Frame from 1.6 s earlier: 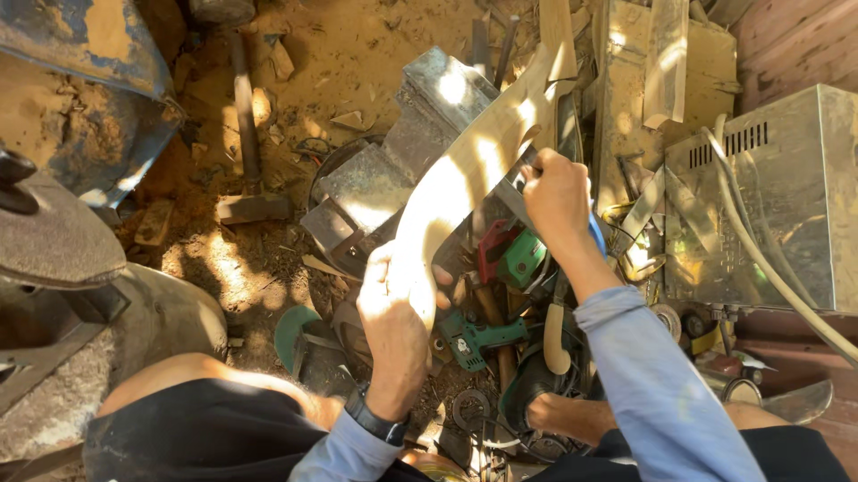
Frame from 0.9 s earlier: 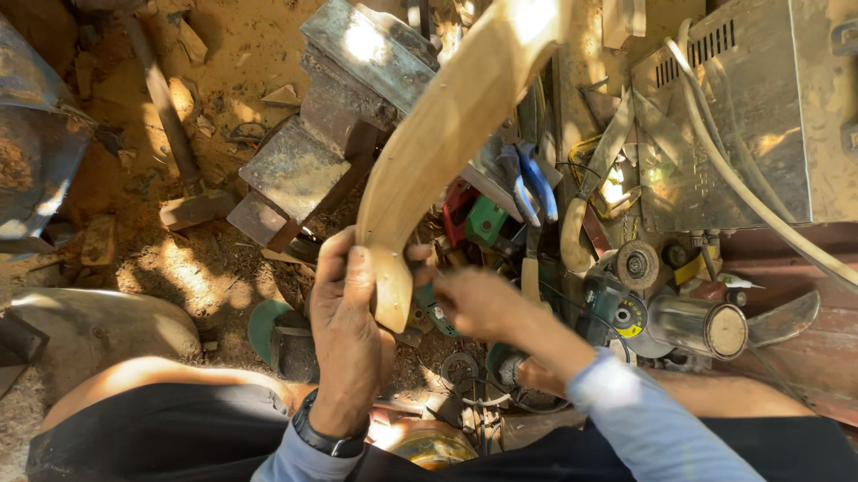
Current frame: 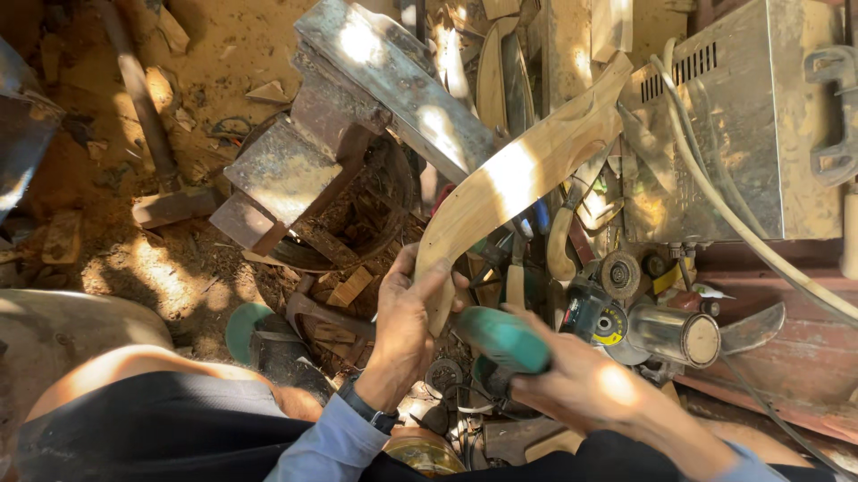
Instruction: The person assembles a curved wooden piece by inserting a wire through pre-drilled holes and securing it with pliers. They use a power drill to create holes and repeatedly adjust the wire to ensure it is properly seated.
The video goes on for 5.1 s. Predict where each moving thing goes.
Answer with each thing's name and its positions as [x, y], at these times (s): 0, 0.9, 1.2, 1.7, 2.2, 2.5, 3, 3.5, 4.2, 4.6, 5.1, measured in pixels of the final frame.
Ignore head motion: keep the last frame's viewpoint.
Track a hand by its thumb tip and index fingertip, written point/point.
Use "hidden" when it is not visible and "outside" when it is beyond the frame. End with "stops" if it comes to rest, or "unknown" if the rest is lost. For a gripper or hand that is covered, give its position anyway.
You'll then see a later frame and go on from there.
curved wooden sheath: [516, 178] [520, 168] [519, 171] [519, 170] [516, 175] [514, 176] [515, 174] [519, 169] [519, 167] [525, 160] [511, 167]
green power drill: [504, 343] [598, 280] [604, 280] [602, 290] [611, 290] [605, 294] [599, 288] [571, 279] [537, 278] [669, 275] [453, 387]
left hand: [436, 259]/[442, 247] [453, 265]/[454, 253] [455, 264]/[457, 259] [452, 263]/[457, 257] [449, 261]/[455, 260] [447, 260]/[455, 261] [461, 267]/[457, 260] [471, 276]/[460, 263] [470, 275]/[460, 264] [460, 263]/[447, 248] [439, 242]/[432, 239]
right hand: [529, 389]/[516, 334] [594, 341]/[589, 275] [603, 340]/[600, 262] [620, 353]/[602, 278] [629, 353]/[617, 288] [625, 354]/[612, 289] [620, 352]/[607, 282] [616, 352]/[597, 270] [617, 346]/[588, 246] [667, 383]/[621, 272] [512, 405]/[465, 338]

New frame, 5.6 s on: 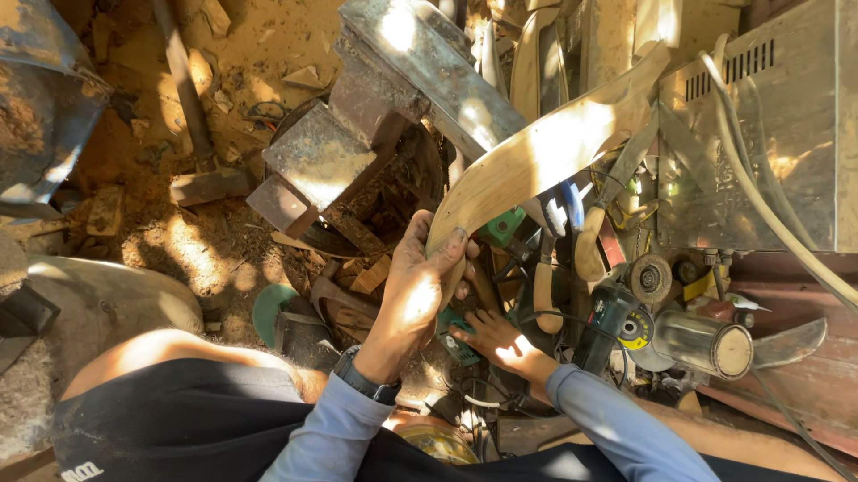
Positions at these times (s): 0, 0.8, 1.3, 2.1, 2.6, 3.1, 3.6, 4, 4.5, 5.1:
curved wooden sheath: [539, 155] [541, 155] [549, 161] [560, 170] [560, 172] [562, 173] [562, 175] [568, 172] [575, 184] [572, 182]
green power drill: [460, 336] [477, 362] stops
thin silver wire: hidden hidden [524, 345] [493, 258] [515, 341] [524, 350] [524, 351] [533, 361] [555, 357] [612, 278]
left hand: [460, 233]/[451, 232] [454, 225]/[454, 225] [437, 227]/[464, 215] [471, 262]/[479, 232] [474, 266]/[479, 234] [475, 270]/[482, 237] [477, 268]/[485, 237] [475, 269]/[490, 243] [482, 278]/[495, 252] [482, 280]/[493, 262]
right hand: [475, 338]/[443, 324] [447, 275]/[450, 264] [551, 334]/[506, 314] [508, 267]/[498, 263] [503, 268]/[505, 259] [500, 276]/[501, 264] [504, 276]/[504, 267] [513, 280]/[511, 274] [516, 287]/[511, 291] [523, 298]/[521, 280]

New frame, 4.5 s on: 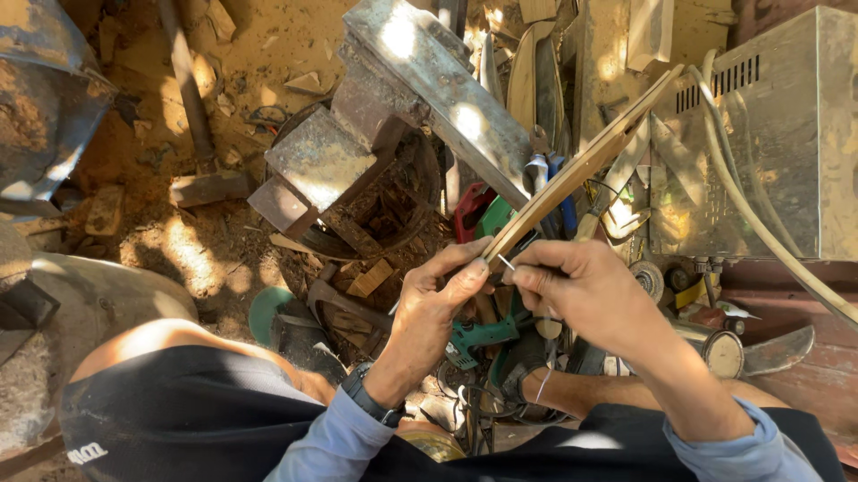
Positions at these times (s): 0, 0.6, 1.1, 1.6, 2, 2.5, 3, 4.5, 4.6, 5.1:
curved wooden sheath: [570, 175] [567, 175] [570, 174] [572, 189] [573, 197] [569, 199] [520, 153] [501, 160] [503, 158] [512, 165]
blue-handled pliers: [556, 209] [556, 209] [556, 209] [556, 209] [556, 209] [556, 209] [568, 188] [504, 245] [503, 246] [502, 259]
thin silver wire: [551, 341] [605, 264] [552, 310] [507, 349] [524, 299] [523, 299] [554, 250] [562, 225] [563, 226] [555, 255]
left hand: [482, 263]/[494, 242] [482, 267]/[492, 252] [489, 276]/[501, 258] [487, 287]/[497, 277] [506, 309]/[508, 295] [506, 309]/[509, 295] [424, 234]/[449, 226] [446, 245]/[452, 218] [445, 247]/[451, 220] [451, 253]/[460, 239]
right hand: [515, 275]/[509, 279] [521, 284]/[519, 267] [525, 281]/[520, 274] [519, 297]/[504, 309] [553, 309]/[542, 304] [544, 310]/[533, 305] [548, 204]/[581, 180] [530, 275]/[529, 257] [531, 275]/[529, 257] [518, 274]/[528, 274]

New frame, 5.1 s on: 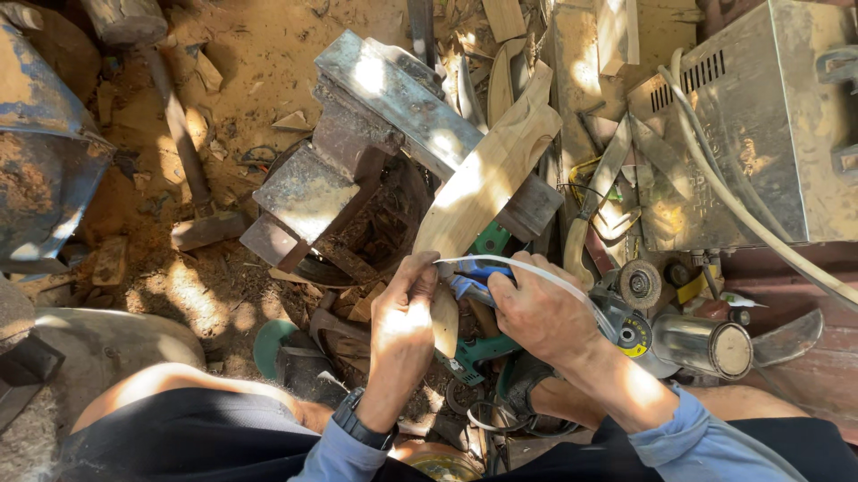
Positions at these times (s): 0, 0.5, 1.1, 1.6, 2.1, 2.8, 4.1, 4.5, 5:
curved wooden sheath: [479, 187] [459, 186] [453, 186] [459, 179] [456, 177] [440, 185] stops
blue-handled pliers: [477, 281] [537, 252] [524, 212] [515, 219] stops
thin silver wire: [534, 269] [398, 272] [513, 225] [446, 256] [468, 303] [467, 300] [465, 299] [458, 306] [347, 291]
left hand: [432, 278]/[440, 263] [409, 264]/[422, 255] [429, 272]/[435, 267] [426, 270]/[428, 252] [398, 240]/[364, 217] [414, 336]/[447, 300] [432, 345]/[449, 312] [422, 341]/[449, 306] [442, 339]/[447, 321]
right hand: [501, 291]/[509, 291] [524, 267]/[554, 276] [501, 245]/[540, 207] [480, 266]/[464, 246] [472, 281]/[464, 282] [519, 293]/[484, 269] [477, 293]/[469, 296] [473, 309]/[477, 294] [466, 308]/[469, 304]

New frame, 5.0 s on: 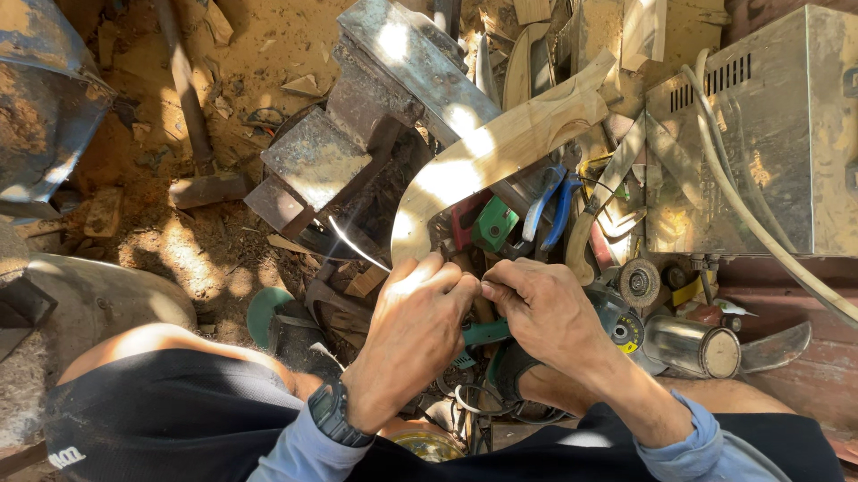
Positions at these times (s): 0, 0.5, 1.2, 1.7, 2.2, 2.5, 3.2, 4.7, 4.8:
curved wooden sheath: [483, 157] [483, 157] [483, 157] [483, 157] [483, 157] [483, 157] [499, 167] [515, 186] [518, 186]
thin silver wire: [369, 258] [478, 271] [480, 274] [477, 273] [483, 264] [495, 260] [457, 266] [478, 282] [479, 283]
left hand: [459, 317]/[467, 299] [433, 303]/[460, 277] [465, 284]/[471, 281] [472, 292]/[486, 285] [489, 305]/[496, 305] [481, 314]/[482, 299] [437, 269]/[430, 252] [452, 300]/[451, 256] [451, 292]/[451, 253]
right hand: [486, 288]/[488, 285] [505, 288]/[503, 262] [499, 279]/[501, 266] [489, 267]/[490, 261] [501, 272]/[489, 265] [506, 269]/[492, 274] [471, 281]/[466, 271] [497, 287]/[477, 303] [497, 290]/[477, 311]

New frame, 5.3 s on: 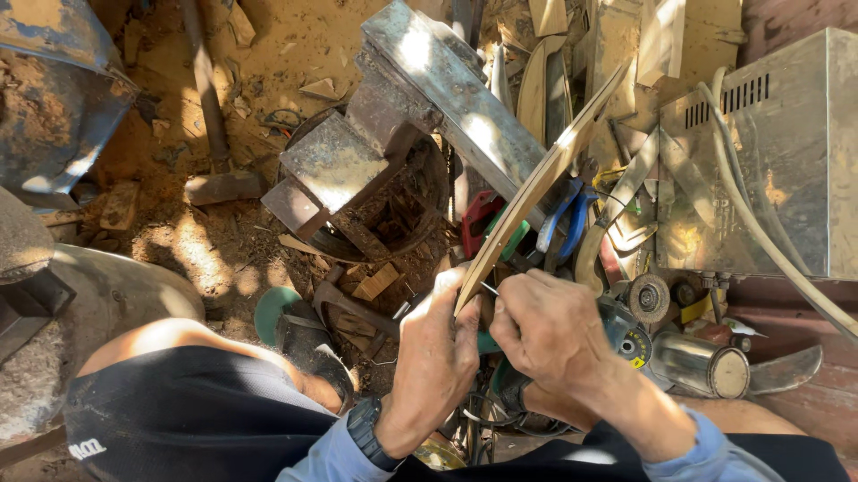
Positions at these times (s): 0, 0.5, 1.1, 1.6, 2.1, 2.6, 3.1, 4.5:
curved wooden sheath: [532, 191] [529, 191] [555, 206] [550, 203] [549, 207] [489, 171] [483, 174] [478, 174]
blue-handled pliers: [566, 216] [566, 216] [566, 216] [566, 216] [566, 216] [573, 204] [619, 270] [479, 283]
thin silver wire: [489, 288] [484, 288] hidden hidden hidden [511, 254] [514, 241] [508, 242]
left hand: [472, 303]/[472, 268] [469, 313]/[469, 277] [490, 340]/[488, 300] [492, 341]/[490, 302] [488, 340]/[483, 299] [447, 284]/[445, 259] [433, 256]/[449, 245] [446, 260]/[460, 258]
right hand: [497, 302]/[508, 301] [495, 294]/[508, 309] [520, 319]/[497, 317] [521, 331]/[524, 346] [504, 328]/[500, 317] [543, 219]/[591, 185] [587, 290]/[621, 271] [521, 304]/[524, 287]

